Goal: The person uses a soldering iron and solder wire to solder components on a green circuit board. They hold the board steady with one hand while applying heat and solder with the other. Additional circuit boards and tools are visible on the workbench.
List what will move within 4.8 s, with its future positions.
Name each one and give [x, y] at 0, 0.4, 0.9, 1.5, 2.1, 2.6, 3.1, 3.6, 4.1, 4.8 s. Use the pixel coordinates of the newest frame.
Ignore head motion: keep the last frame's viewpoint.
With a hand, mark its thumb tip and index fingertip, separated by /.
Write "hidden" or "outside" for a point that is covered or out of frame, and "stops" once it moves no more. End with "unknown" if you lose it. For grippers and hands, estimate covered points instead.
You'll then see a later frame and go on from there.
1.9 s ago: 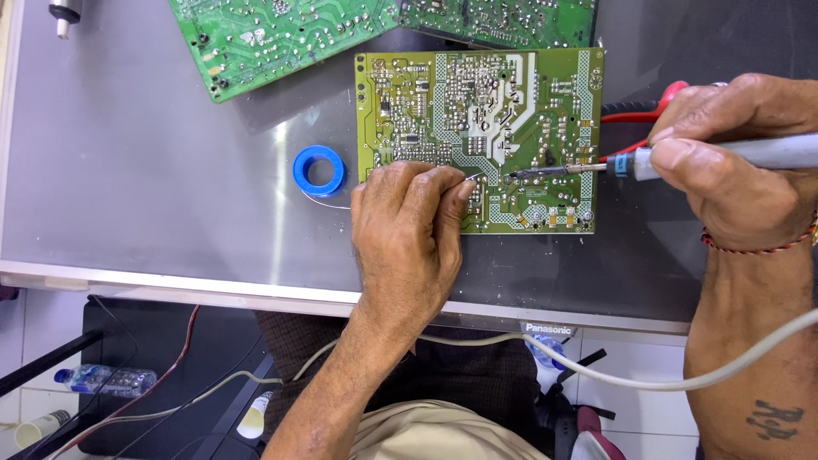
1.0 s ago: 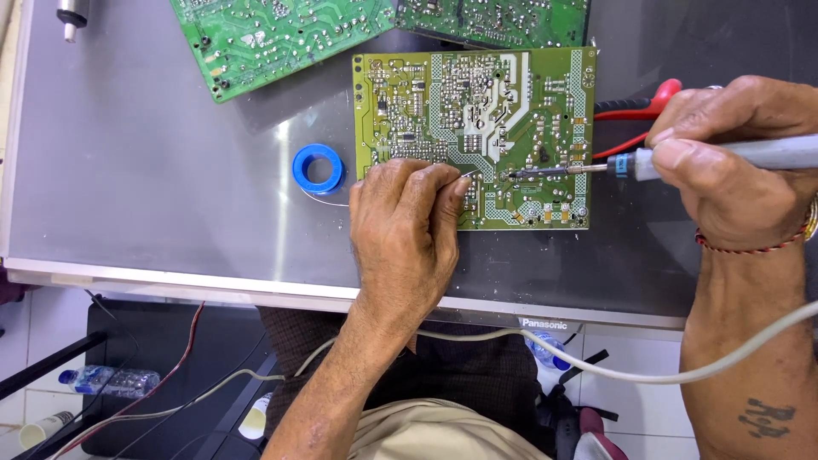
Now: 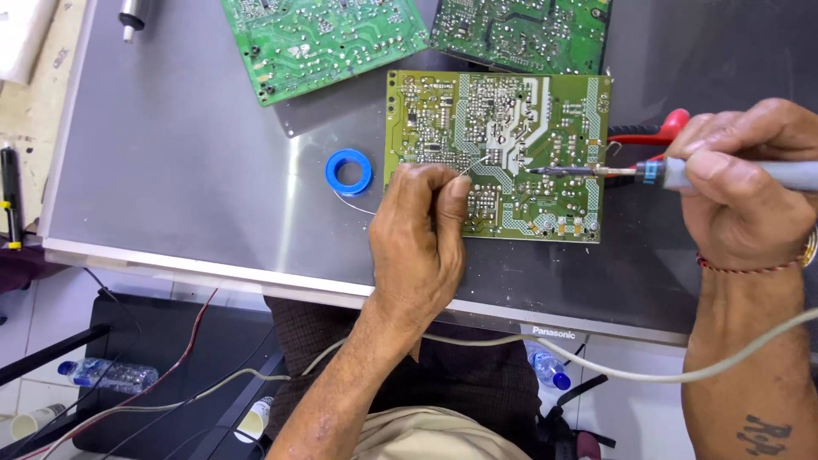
left hand: [459, 185]/[457, 192] [476, 169]/[475, 163] [467, 191]/[465, 183] [454, 205]/[454, 203] [442, 222]/[439, 222] [447, 219]/[445, 222] stops
right hand: [698, 163]/[712, 151] [677, 169]/[692, 158] [669, 183]/[687, 171] [666, 195]/[671, 178] [641, 210]/[644, 191] [625, 207]/[624, 191] [627, 207]/[627, 194] [623, 207]/[625, 196] [626, 206]/[629, 192] [630, 206]/[634, 192]

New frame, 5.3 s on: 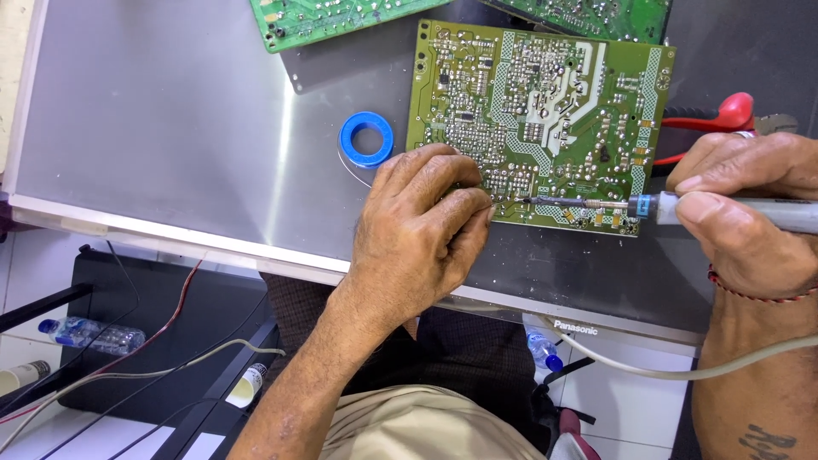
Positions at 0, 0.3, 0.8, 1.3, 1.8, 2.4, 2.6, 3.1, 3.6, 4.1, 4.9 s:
right hand: [691, 200]/[698, 185] [689, 200]/[696, 185] [685, 202]/[694, 187] [687, 201]/[697, 185] [686, 199]/[696, 181] [689, 202]/[699, 189] [685, 204]/[695, 191] [688, 202]/[698, 183] [687, 200]/[698, 179] [680, 203]/[683, 187] [676, 207]/[682, 192]

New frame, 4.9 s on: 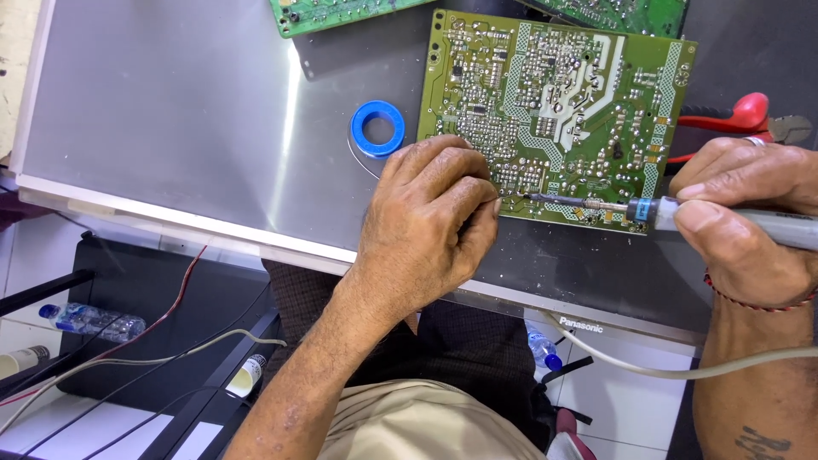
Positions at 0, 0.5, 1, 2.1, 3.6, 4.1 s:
right hand: [688, 206]/[695, 191] [686, 210]/[699, 193] [681, 209]/[688, 192] [680, 207]/[692, 189] [677, 237]/[694, 244] [688, 237]/[707, 242]

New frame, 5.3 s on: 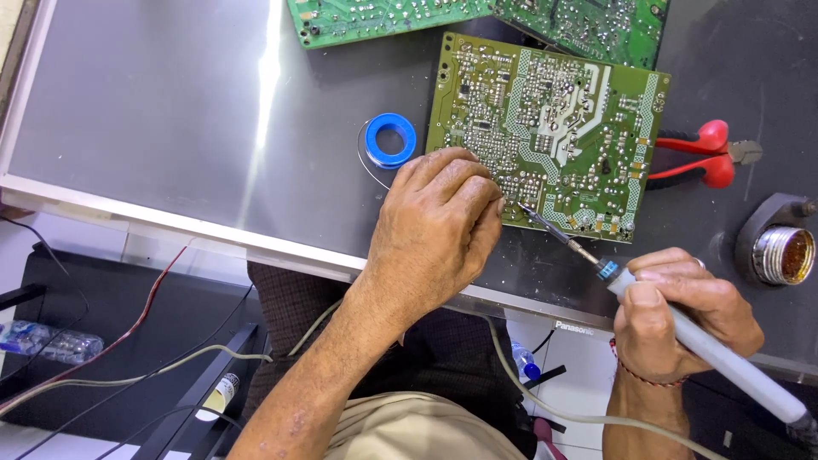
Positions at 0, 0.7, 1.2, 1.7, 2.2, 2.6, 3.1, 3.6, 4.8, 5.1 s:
left hand: [500, 202]/[493, 198] [503, 204]/[497, 208] [506, 204]/[497, 210] [508, 208]/[504, 214] [513, 202]/[504, 211] [519, 206]/[509, 204] [517, 204]/[509, 200] [514, 205]/[509, 205] stops
right hand: [644, 285]/[656, 290] [641, 286]/[653, 288] [644, 289]/[654, 290] [640, 291]/[651, 293] [636, 290]/[646, 289] stops

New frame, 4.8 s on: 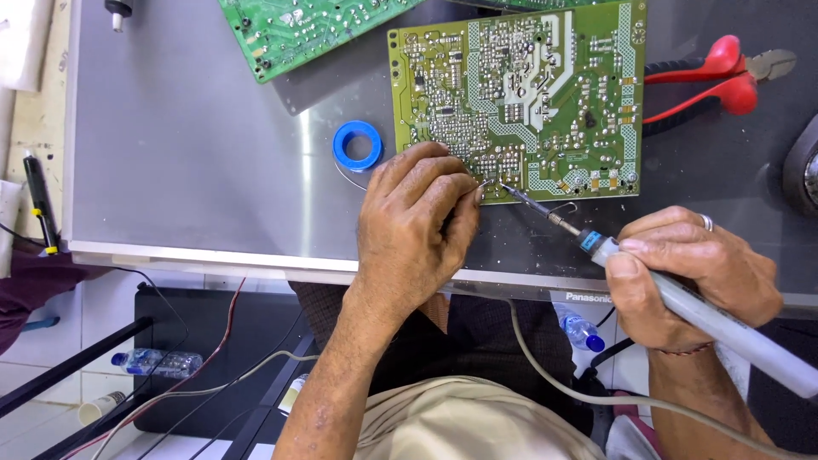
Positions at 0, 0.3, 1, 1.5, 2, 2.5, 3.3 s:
left hand: [476, 186]/[473, 188] [477, 189]/[471, 191] [474, 189]/[467, 191] [475, 189]/[469, 191] [472, 190]/[468, 191] [471, 191]/[469, 186] [456, 178]/[451, 175]
right hand: [618, 246]/[632, 252] [622, 254]/[640, 254] [612, 254]/[629, 255] [609, 254]/[627, 254] [601, 255]/[620, 257] [612, 257]/[628, 258] [590, 266]/[615, 254]

